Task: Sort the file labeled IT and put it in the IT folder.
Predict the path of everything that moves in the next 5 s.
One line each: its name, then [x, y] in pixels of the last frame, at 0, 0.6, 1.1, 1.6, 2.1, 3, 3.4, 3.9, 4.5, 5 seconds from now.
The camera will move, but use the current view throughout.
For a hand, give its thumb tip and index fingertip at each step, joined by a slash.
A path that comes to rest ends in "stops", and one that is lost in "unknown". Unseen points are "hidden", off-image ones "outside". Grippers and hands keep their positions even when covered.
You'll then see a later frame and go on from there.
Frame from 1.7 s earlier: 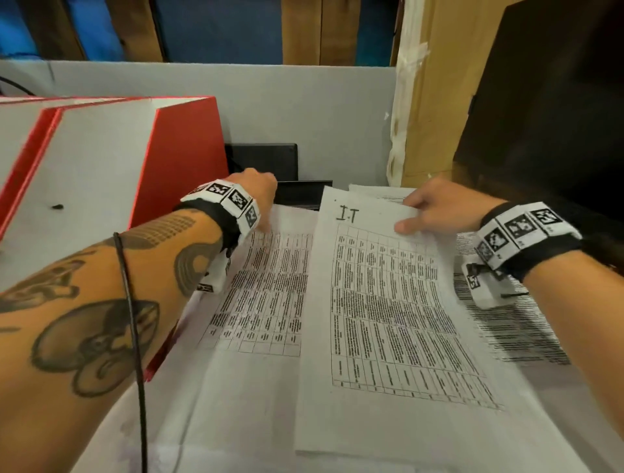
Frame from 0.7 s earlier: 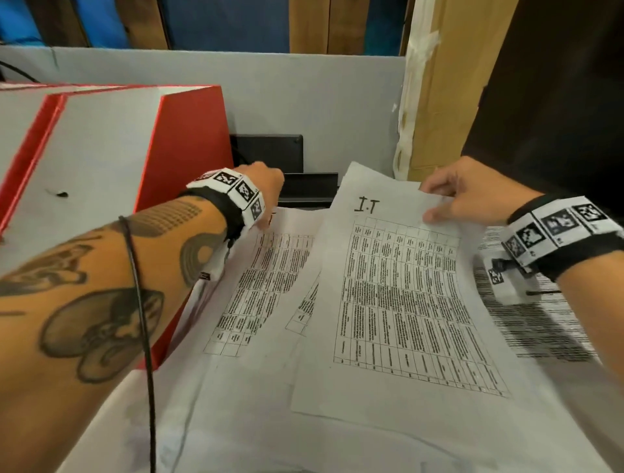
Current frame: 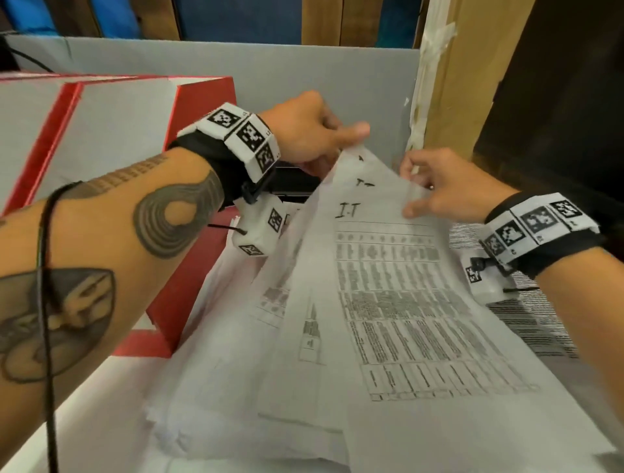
bunch of printed sheets marked IT: [400, 307] [427, 307] [397, 309] [432, 310] [403, 317] [405, 326] [411, 324] [398, 321] [394, 309] [378, 198]
left hand: [367, 127]/[348, 161] [289, 217]/[282, 195] [332, 163]/[334, 171] [292, 247]/[292, 224] [299, 201]/[290, 181] [287, 238]/[276, 226] [286, 243]/[277, 228] [306, 195]/[297, 175] [366, 102]/[359, 190] [369, 127]/[341, 87]
right hand: [403, 214]/[407, 189] [461, 217]/[448, 191] [375, 210]/[369, 192] [447, 226]/[434, 210] [395, 220]/[392, 201] [416, 239]/[422, 229] [415, 232]/[410, 219] [402, 229]/[393, 210] [422, 224]/[413, 190] [413, 44]/[440, 18]

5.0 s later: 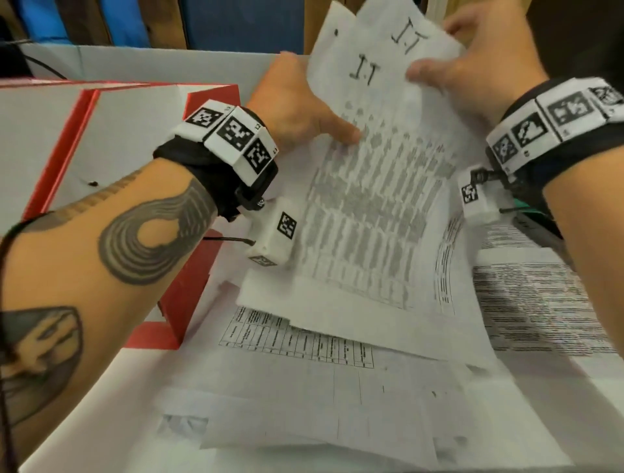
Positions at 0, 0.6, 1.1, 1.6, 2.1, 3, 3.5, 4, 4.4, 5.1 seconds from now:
bunch of printed sheets marked IT: [375, 200] [362, 149] [348, 146] [344, 141] [347, 139] [615, 295] [571, 289] outside [607, 349] [576, 313]
left hand: [367, 133]/[341, 96] [341, 100]/[321, 87] [322, 77]/[289, 81] [312, 124]/[297, 119] [313, 110]/[298, 126] [441, 229]/[417, 221] [409, 227]/[405, 227] [448, 264]/[428, 271] [436, 279]/[418, 270] [381, 226]/[387, 227]
right hand: [408, 57]/[433, 34] [401, 131]/[412, 108] [396, 135]/[404, 108] [391, 145]/[394, 119] [394, 133]/[402, 109] [464, 211]/[444, 185] [477, 218]/[463, 211] [473, 243]/[453, 235] [500, 289]/[465, 259] [481, 257]/[463, 248]

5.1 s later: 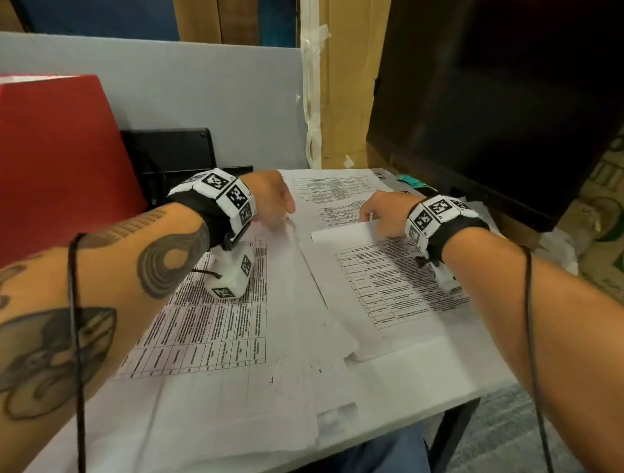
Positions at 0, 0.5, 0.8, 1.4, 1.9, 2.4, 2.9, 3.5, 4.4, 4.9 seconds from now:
bunch of printed sheets marked IT: [419, 273] [356, 295] stops
bunch of printed sheets marked IT: [213, 310] [213, 310] [193, 283] [327, 292] [308, 293] [294, 303] [300, 304] [318, 302] [326, 299] [319, 292]
left hand: [281, 217]/[288, 217] [171, 256]/[167, 229] [173, 203]/[165, 181] [186, 264]/[190, 234] [177, 225]/[172, 215] [196, 208]/[193, 211] [217, 209]/[216, 220] [186, 226]/[182, 213] [181, 249]/[179, 229] [179, 220]/[176, 206]
right hand: [376, 233]/[362, 227] [351, 233]/[330, 236] [256, 207]/[252, 187] [309, 205]/[294, 201] [269, 218]/[272, 220] [249, 231]/[243, 226] [276, 227]/[269, 215] [267, 224]/[274, 222] [285, 224]/[275, 212] [276, 215]/[270, 205]

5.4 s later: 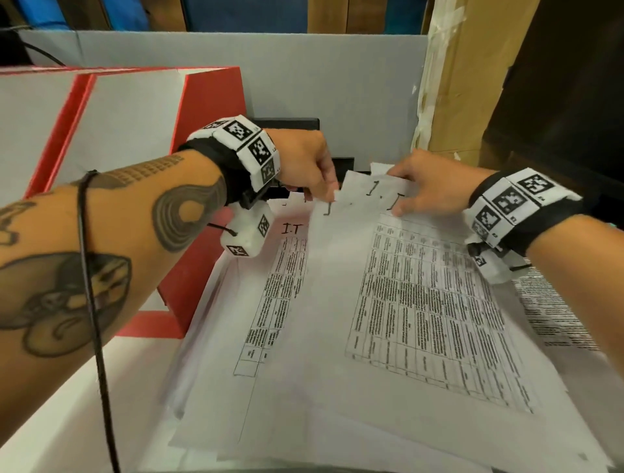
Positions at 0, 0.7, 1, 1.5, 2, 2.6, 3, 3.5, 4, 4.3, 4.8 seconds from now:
bunch of printed sheets marked IT: [424, 302] [443, 301] [434, 297] [463, 308] [435, 300] [370, 114] [361, 116] [352, 123] [369, 101] [450, 187] [488, 255]
left hand: [329, 195]/[328, 195] [299, 218]/[287, 198] [318, 183]/[312, 186] [289, 268]/[289, 238] [347, 175]/[338, 188] [326, 61]/[309, 64] [329, 76]/[314, 71] [326, 85]/[307, 73] [325, 113]/[315, 123] [423, 138]/[397, 131] [391, 183]/[380, 192]
right hand: [393, 213]/[387, 202] [412, 208]/[410, 194] [388, 199]/[392, 188] [432, 212]/[429, 187] [390, 210]/[399, 193] outside [408, 91]/[432, 67] [412, 91]/[411, 77] [427, 115]/[429, 92] [483, 58]/[488, 21] [488, 190]/[481, 181]

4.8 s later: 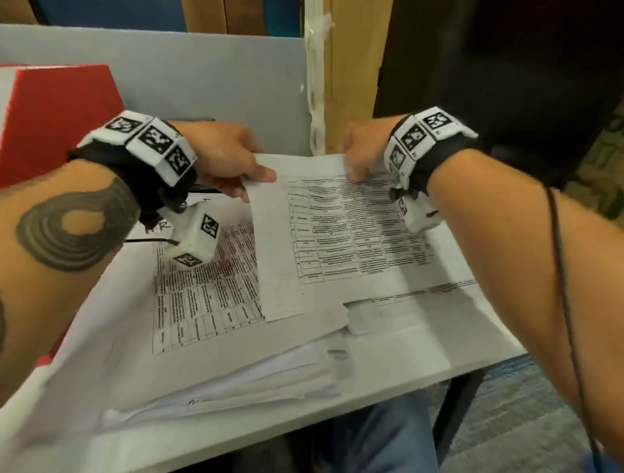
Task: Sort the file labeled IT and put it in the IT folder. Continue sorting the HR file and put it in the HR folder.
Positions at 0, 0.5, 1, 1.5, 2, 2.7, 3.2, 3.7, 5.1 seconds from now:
bunch of printed sheets marked IT: [366, 229] [400, 251] [407, 258] [403, 260] [388, 264] stops
bunch of printed sheets marked HR: [210, 288] [210, 288] [210, 288] [209, 262] [243, 262] [293, 245] [283, 237] [215, 243] [297, 266]
left hand: [271, 174]/[263, 183] [311, 220]/[304, 227] [186, 250]/[195, 216] [169, 200]/[164, 181] [215, 153]/[223, 156] [192, 209]/[183, 184] [207, 168]/[198, 164] [195, 143]/[213, 150] [208, 227]/[200, 204]
right hand: [358, 173]/[354, 165] [376, 227]/[380, 213] [401, 217]/[402, 213] [393, 217]/[402, 216] [282, 169]/[279, 152] [305, 183]/[305, 168] [300, 176]/[300, 155] [245, 184]/[244, 171] [318, 188]/[308, 179]

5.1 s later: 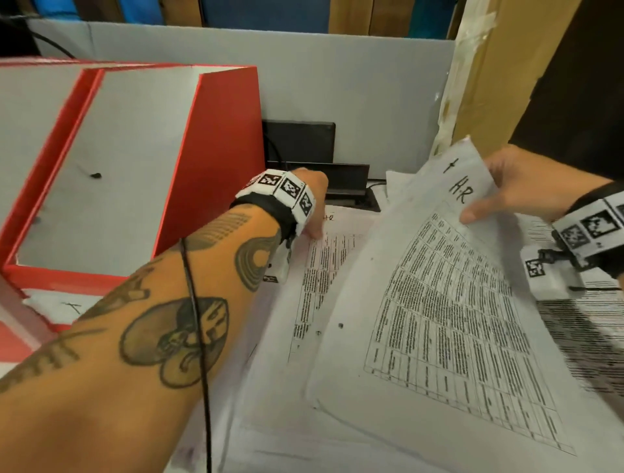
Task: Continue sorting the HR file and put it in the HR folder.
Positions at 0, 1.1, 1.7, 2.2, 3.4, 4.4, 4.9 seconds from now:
bunch of printed sheets marked HR: [449, 322] [412, 314] [437, 333] [422, 327] [422, 318] [444, 320] [441, 325]
left hand: [322, 239]/[316, 213] [359, 184]/[363, 189] [322, 215]/[314, 199] [385, 136]/[387, 177] [371, 120]/[370, 171] [334, 184]/[332, 175] [323, 220]/[317, 209]
right hand: [462, 221]/[450, 207] [394, 222]/[387, 207] [420, 240]/[409, 220] [404, 232]/[402, 205] [417, 241]/[413, 189] [408, 231]/[401, 217] [429, 246]/[415, 193]

